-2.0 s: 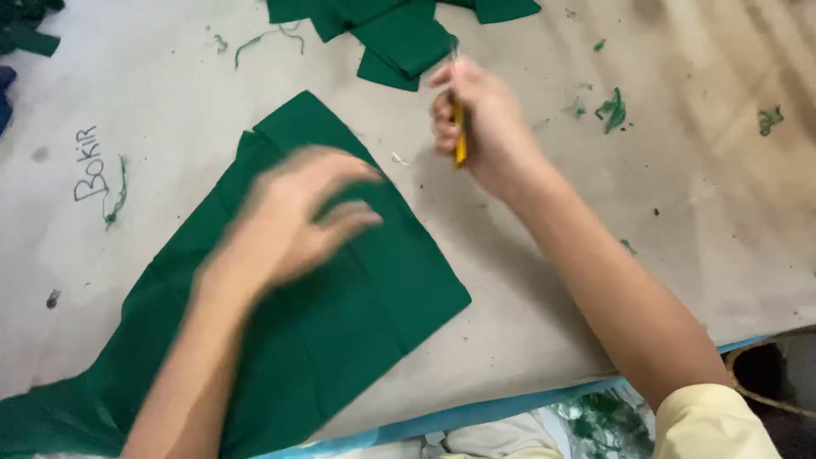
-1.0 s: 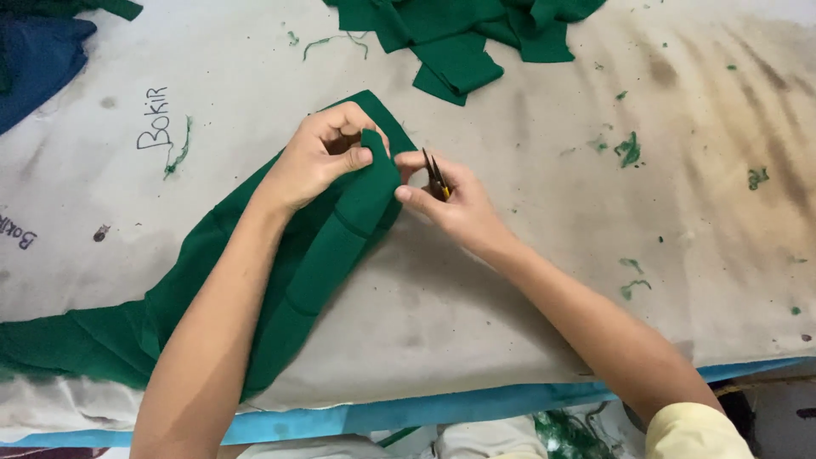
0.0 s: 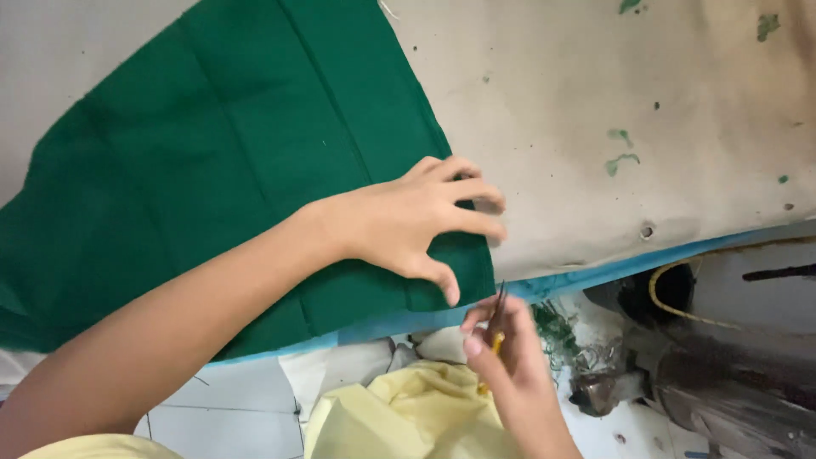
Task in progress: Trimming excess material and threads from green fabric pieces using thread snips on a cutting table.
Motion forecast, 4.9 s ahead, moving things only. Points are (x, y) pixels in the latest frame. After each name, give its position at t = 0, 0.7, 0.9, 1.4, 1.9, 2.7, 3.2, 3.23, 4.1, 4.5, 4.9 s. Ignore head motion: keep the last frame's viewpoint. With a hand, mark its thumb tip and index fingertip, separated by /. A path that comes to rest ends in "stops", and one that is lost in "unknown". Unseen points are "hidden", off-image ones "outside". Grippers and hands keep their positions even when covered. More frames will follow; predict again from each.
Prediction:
yellow thread snips: (493, 334) (435, 359) (428, 351) (434, 343) (436, 343) (430, 345) (431, 348) (430, 348) (435, 329) (444, 354) (536, 209)
large green fabric piece: (236, 172) (225, 195) (216, 199) (219, 214) (220, 213) (220, 213) (225, 212) (226, 212) (222, 213) (209, 213) (222, 192)
left hand: (458, 306)/(492, 248) (489, 245)/(475, 228) (491, 248)/(479, 231) (492, 249)/(477, 230) (490, 248)/(474, 230) (490, 247)/(476, 228) (491, 244)/(473, 227) (491, 244)/(474, 227) (491, 242)/(478, 224) (485, 235)/(471, 221) (458, 160)/(444, 154)
right hand: (472, 336)/(475, 318) (436, 352)/(404, 349) (425, 343)/(399, 347) (426, 335)/(403, 341) (429, 338)/(405, 345) (423, 336)/(402, 346) (426, 339)/(402, 345) (426, 337)/(402, 344) (429, 322)/(409, 330) (437, 357)/(417, 345) (528, 232)/(541, 184)

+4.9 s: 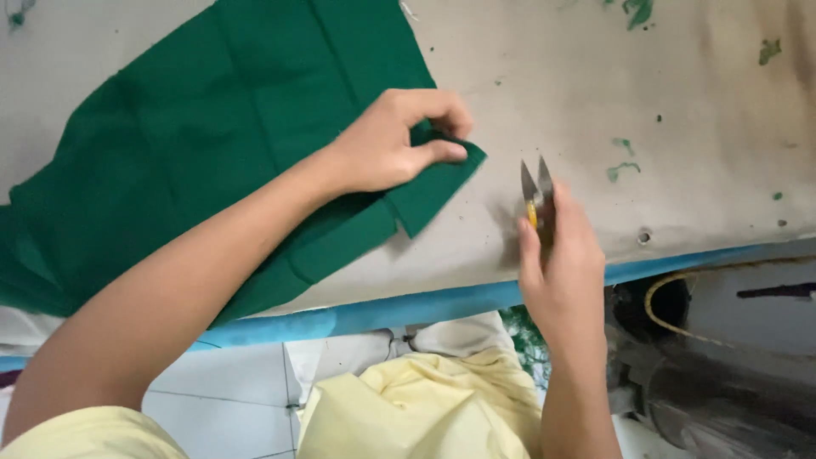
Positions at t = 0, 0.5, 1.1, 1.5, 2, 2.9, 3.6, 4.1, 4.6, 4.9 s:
yellow thread snips: (538, 207) (521, 153) (521, 153) (521, 153) (521, 153) (521, 153) (521, 153) (521, 153) (521, 153) (510, 162)
large green fabric piece: (249, 159) (240, 150) (235, 130) (223, 136) (227, 152) (221, 154) (283, 147) (283, 147) (283, 147) (236, 115)
left hand: (468, 150)/(456, 142) (460, 129)/(445, 123) (437, 180)/(421, 169) (438, 179)/(408, 164) (432, 208)/(455, 183) (431, 203)/(450, 181) outside outside outside (447, 174)/(441, 155)
right hand: (530, 224)/(545, 178) (424, 196)/(429, 223) (428, 199)/(418, 201) (395, 196)/(405, 214) (429, 247)/(421, 253) (416, 240)/(420, 274) (545, 399)/(516, 390) (649, 391)/(656, 407) (513, 279)/(521, 269) (433, 231)/(432, 214)

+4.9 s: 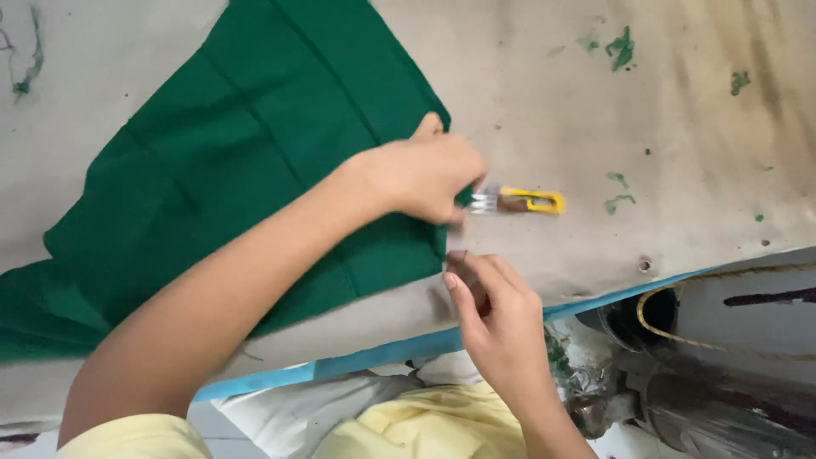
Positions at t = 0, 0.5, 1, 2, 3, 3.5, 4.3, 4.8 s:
yellow thread snips: (515, 201) (499, 212) stops
large green fabric piece: (261, 185) (271, 155) (267, 165) (258, 169) (264, 170) (270, 174) (266, 176) (266, 180)
left hand: (455, 216)/(448, 198) (502, 120)/(486, 113) (493, 95)/(469, 98) (487, 124)/(472, 117) (496, 133)/(480, 129) (497, 136)/(482, 131) (489, 131)/(473, 128) (492, 154)/(476, 148)
right hand: (450, 277)/(446, 259) (442, 254)/(437, 264) (428, 257)/(442, 256) (494, 251)/(494, 268) (618, 205)/(632, 204) (431, 215)/(443, 268) (428, 215)/(430, 223) (479, 266)/(473, 280)

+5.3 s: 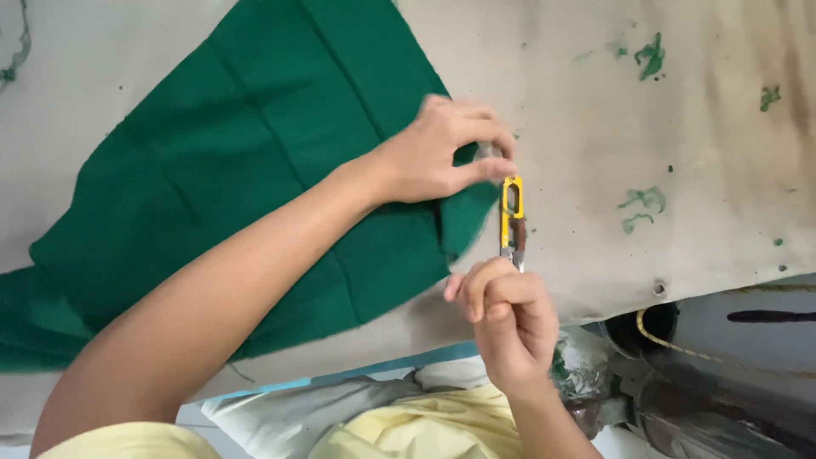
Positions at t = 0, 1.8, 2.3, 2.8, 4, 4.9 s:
large green fabric piece: (274, 185) (285, 196) (285, 196) (285, 196) (274, 214) (343, 266)
right hand: (503, 307)/(488, 318) (548, 372)/(554, 379) (504, 328)/(543, 379) (612, 414)/(625, 456) (505, 213)/(568, 157) (522, 378)/(525, 380)

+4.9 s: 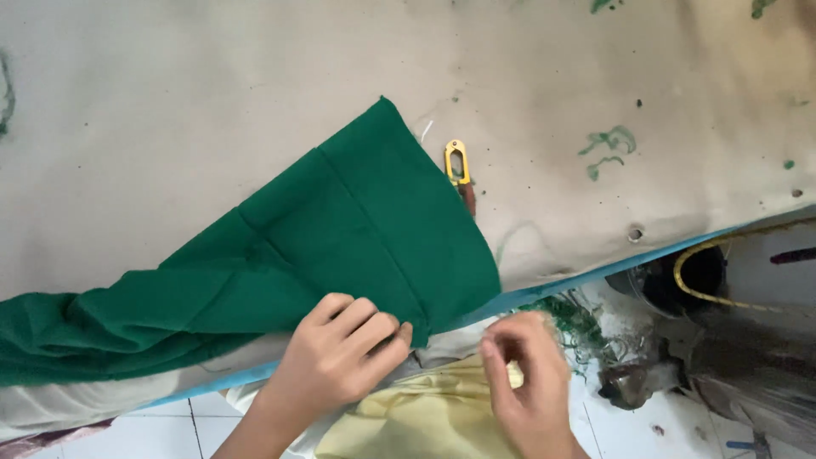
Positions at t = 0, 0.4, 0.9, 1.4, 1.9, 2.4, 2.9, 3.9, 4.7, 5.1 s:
large green fabric piece: (312, 255) (308, 258) (335, 253) (336, 242) (336, 236) (338, 235) (276, 232) (312, 240) (304, 243) (314, 228)
left hand: (406, 324)/(393, 341) (416, 335)/(412, 341) (472, 313)/(493, 271) (499, 290)/(479, 261) (485, 293)/(471, 250) (375, 300)/(328, 275) (195, 240)/(196, 230) (415, 309)/(419, 300) (482, 302)/(515, 282) (512, 273)/(503, 267)
right hand: (478, 343)/(482, 345) (447, 321)/(447, 362) (495, 308)/(486, 340) (464, 292)/(475, 330) (487, 325)/(484, 343) (480, 305)/(475, 272) (509, 144)/(486, 147) (446, 333)/(432, 339) (456, 320)/(478, 338) (455, 319)/(463, 327)

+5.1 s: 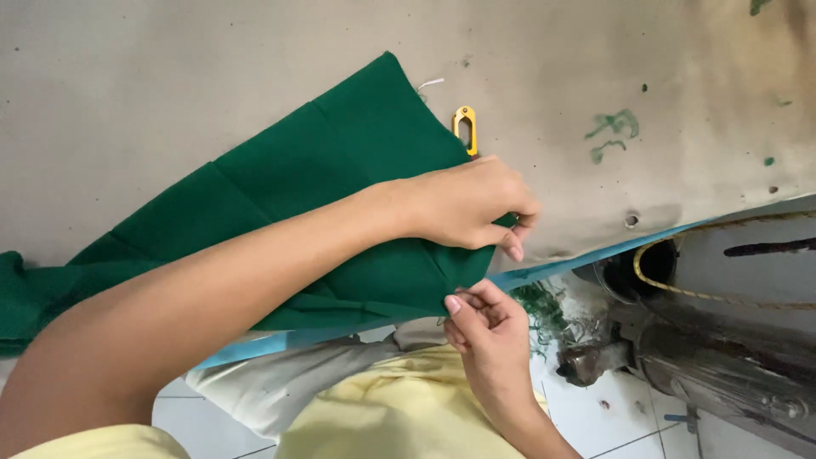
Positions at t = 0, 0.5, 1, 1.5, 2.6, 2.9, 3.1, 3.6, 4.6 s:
large green fabric piece: (293, 198) (290, 192) (294, 201) (298, 201) (292, 207) (292, 209) (293, 209) (287, 210) (284, 216)
left hand: (513, 252)/(506, 245) (478, 280)/(469, 232) (519, 248)/(494, 240) (530, 232)/(488, 240) (518, 267)/(497, 246) (514, 287)/(497, 251) (517, 279)/(501, 247) (525, 269)/(506, 241) (531, 188)/(525, 155)
right hand: (449, 298)/(457, 306) (453, 296)/(458, 291) (469, 276)/(483, 299) (471, 281)/(501, 301) (495, 282)/(483, 289) (542, 304)/(526, 316) (596, 359)/(592, 364) (469, 290)/(473, 282) (568, 360)/(549, 367)

